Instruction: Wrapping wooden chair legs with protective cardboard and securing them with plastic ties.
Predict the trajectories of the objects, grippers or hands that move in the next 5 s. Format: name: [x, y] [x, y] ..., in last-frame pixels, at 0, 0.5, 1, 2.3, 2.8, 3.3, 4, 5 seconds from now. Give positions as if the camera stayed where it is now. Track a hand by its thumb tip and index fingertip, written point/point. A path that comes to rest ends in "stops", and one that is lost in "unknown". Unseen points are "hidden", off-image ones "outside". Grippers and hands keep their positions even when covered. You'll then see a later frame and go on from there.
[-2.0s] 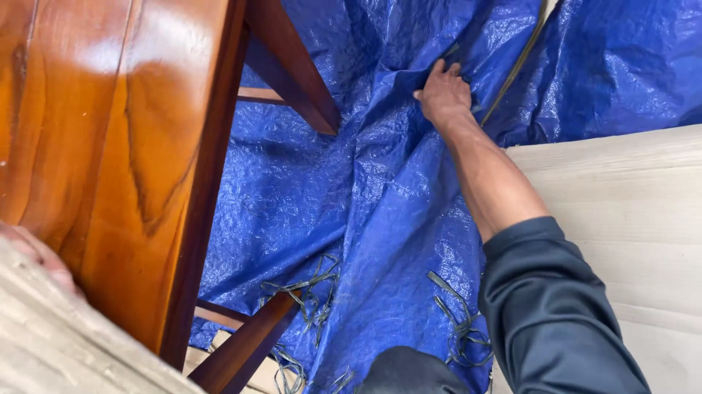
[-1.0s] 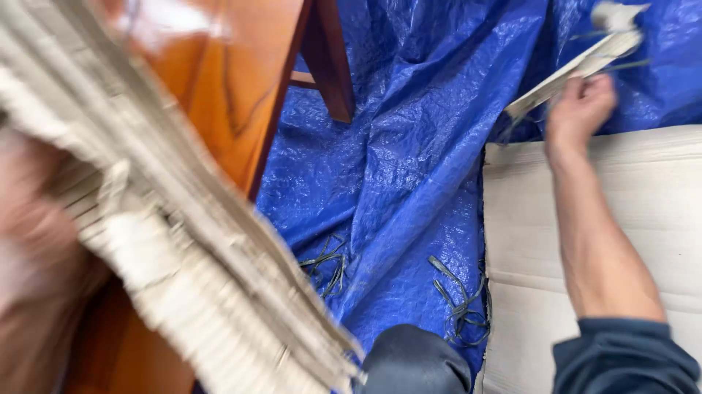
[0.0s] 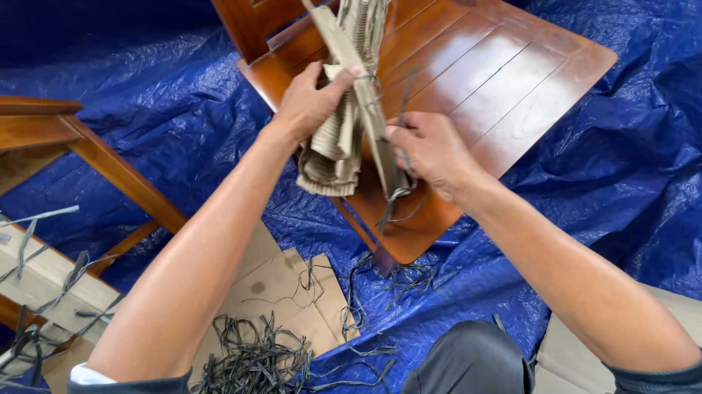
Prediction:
bundle of corrugated cardboard strips: [346, 93] [380, 59] [381, 21] stops
narrow folded cardboard strip: [360, 88] [453, 86] [453, 86] [407, 228] [325, 225] [362, 166] hidden hidden
looped grey plastic tie: [401, 164] [537, 168] [372, 247] [390, 321] stops
left hand: [341, 60]/[330, 65] [347, 31]/[332, 15] [378, 214]/[364, 195] [366, 356]/[361, 334] [331, 231]/[309, 193] [346, 142]/[340, 117] [298, 363]/[279, 341] [299, 358]/[282, 338]
right hand: [384, 134]/[380, 139] [505, 127]/[493, 126] [358, 249]/[354, 241] [420, 222]/[420, 218] [332, 239]/[328, 219] [368, 135]/[358, 144] [531, 77]/[535, 65] outside

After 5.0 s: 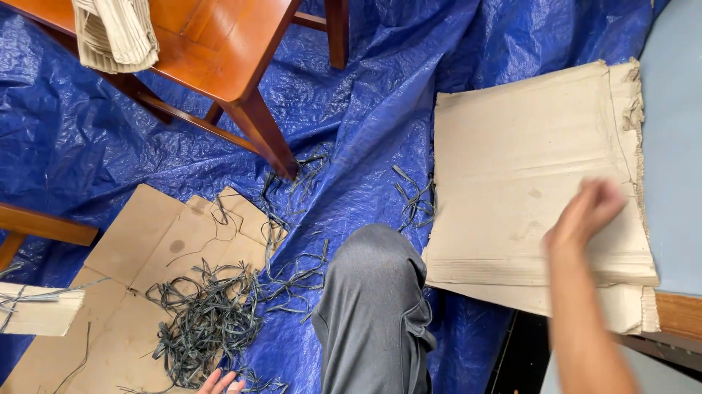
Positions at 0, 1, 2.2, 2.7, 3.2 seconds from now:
left hand: [239, 377]/[218, 364] [246, 359]/[229, 343] unknown

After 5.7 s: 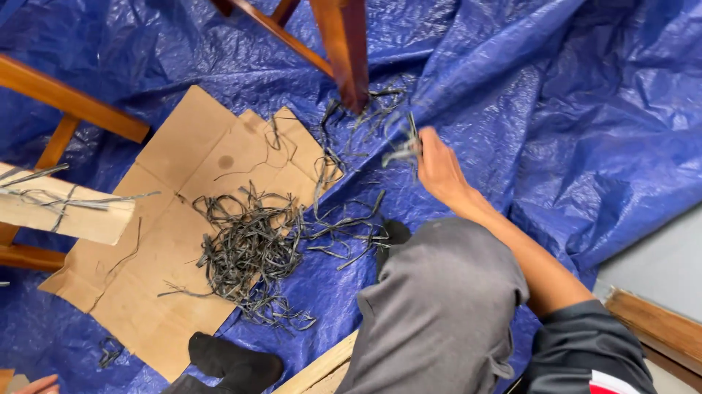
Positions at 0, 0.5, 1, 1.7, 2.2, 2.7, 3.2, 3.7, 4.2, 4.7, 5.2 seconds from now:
bundle of corrugated cardboard strips: hidden hidden hidden hidden hidden hidden hidden hidden hidden outside [208, 10]
tangled pile of grey plastic ties: [250, 246] [250, 246] [250, 246] [250, 246] [250, 246] [250, 246] [250, 246] [266, 267] [268, 250] [246, 267] [240, 258]
looped grey plastic tie: [349, 230] [349, 230] [349, 230] [349, 230] [339, 246] hidden hidden hidden hidden hidden hidden
small bunch of grey plastic ties: [404, 146] [412, 111] [401, 131] [336, 198] [391, 220] [342, 238] [260, 219] hidden hidden hidden hidden
left hand: [56, 355]/[51, 346] [337, 158]/[324, 105] outside outside [359, 20]/outside [228, 331]/[203, 319] [271, 298]/[246, 305] [265, 296]/[245, 295] [277, 272]/[263, 269] [226, 312]/[211, 300] [203, 356]/[187, 333]
right hand: [420, 140]/[424, 134] [379, 123]/[387, 83] [391, 141]/[395, 133] [333, 178]/[326, 173] [390, 230]/[384, 212] [353, 237]/[345, 226] [279, 235]/[279, 218] [332, 218]/[341, 192] [311, 272]/[311, 241] [220, 69]/[222, 16] unknown

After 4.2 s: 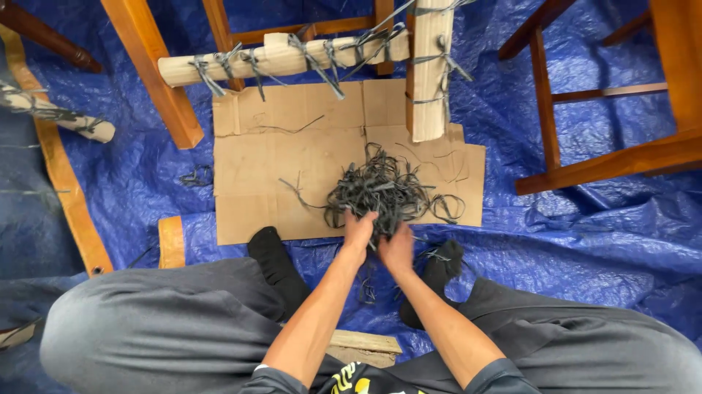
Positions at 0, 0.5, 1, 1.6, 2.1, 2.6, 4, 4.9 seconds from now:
bundle of corrugated cardboard strips: hidden outside [615, 57] [514, 80] [450, 120] [447, 128] [447, 128] [448, 120]
tangled pile of grey plastic ties: [378, 195] [367, 190] [364, 181] [364, 181] [364, 181] [366, 179] [347, 172] [347, 172]
low pale wooden stool: [364, 348] [364, 348] [364, 348] [364, 348] [364, 348] [364, 348] [364, 348] [331, 324]
left hand: [372, 214]/[355, 203] [320, 205]/[308, 188] [319, 215]/[313, 191] [327, 214]/[324, 199] [334, 199]/[328, 185] [336, 187]/[327, 177] [336, 325]/[329, 307] [316, 332]/[328, 317]
right hand: [383, 236]/[402, 218] [575, 83]/[625, 67] unknown

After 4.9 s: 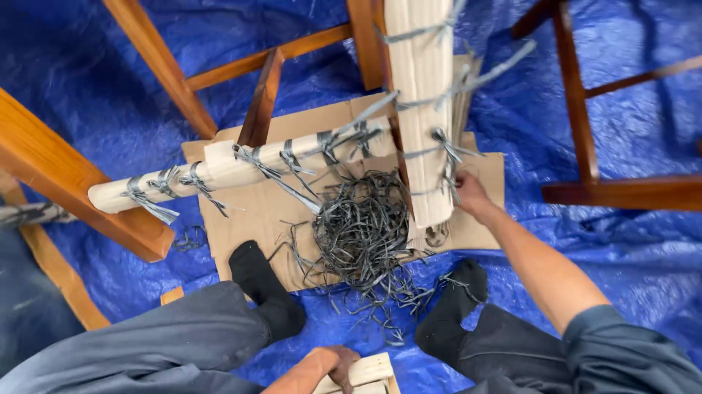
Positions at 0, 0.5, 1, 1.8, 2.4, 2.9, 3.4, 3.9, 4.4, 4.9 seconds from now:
bundle of corrugated cardboard strips: [458, 142] [436, 207] [291, 263] stops
long creased cardboard strip: hidden hidden hidden [425, 189] [347, 335] [130, 270] [10, 102] [63, 110] [80, 131] [91, 132]
left hand: outside/[357, 368] [372, 339]/[374, 301] outside/[327, 343] [266, 295]/[267, 248] [294, 333]/[312, 281] [118, 299]/[124, 249] [10, 110]/outside [60, 118]/outside [61, 115]/outside [87, 118]/outside
right hand: [445, 187]/[449, 182] [446, 202]/[441, 199] [405, 209]/[408, 205] [440, 208]/[443, 202] [382, 306]/[378, 296] [171, 268]/[187, 240] [97, 186]/[117, 181] [154, 222]/[170, 200] [189, 248]/[194, 246] [253, 254]/[254, 249]

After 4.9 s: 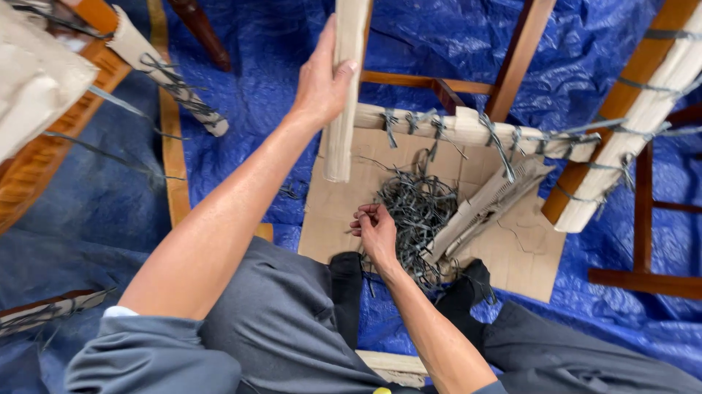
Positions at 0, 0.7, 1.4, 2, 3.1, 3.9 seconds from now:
long creased cardboard strip: [346, 71] [348, 78] [349, 67] [358, 71] [340, 35] [338, 54]
single grey plastic tie: hidden [432, 218] [483, 110] [439, 70] outside outside
left hand: [350, 62]/[329, 10] [358, 68]/[338, 22] [348, 79]/[329, 16] [369, 56]/[344, 19] outside outside
right hand: [363, 211]/[362, 208] [430, 215]/[428, 220] [500, 113]/[494, 117] [461, 63]/[452, 71] outside outside

